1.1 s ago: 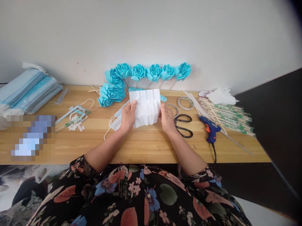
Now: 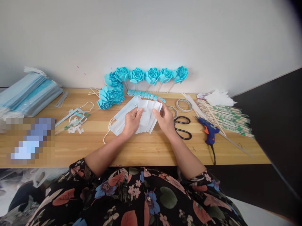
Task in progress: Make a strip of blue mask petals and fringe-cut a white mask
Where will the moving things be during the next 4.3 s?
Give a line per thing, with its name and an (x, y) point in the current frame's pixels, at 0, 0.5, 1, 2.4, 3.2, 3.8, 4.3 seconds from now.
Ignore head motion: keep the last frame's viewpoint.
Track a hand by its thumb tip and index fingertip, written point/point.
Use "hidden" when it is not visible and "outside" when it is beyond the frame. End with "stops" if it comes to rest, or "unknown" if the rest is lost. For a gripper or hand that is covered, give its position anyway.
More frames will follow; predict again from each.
white pleated mask sheet: (148, 116) (149, 119) (150, 119) (145, 109) (147, 113) (151, 119) (151, 120)
left hand: (143, 108)/(140, 117) (141, 107)/(141, 114) (140, 105)/(139, 113) (138, 104)/(140, 106) (141, 107)/(140, 113) (145, 108)/(145, 114) unknown
right hand: (154, 109)/(155, 104) (163, 104)/(167, 115) (166, 104)/(167, 115) (162, 106)/(163, 117) (159, 109)/(154, 98) (161, 105)/(162, 113) (166, 103)/(166, 113)

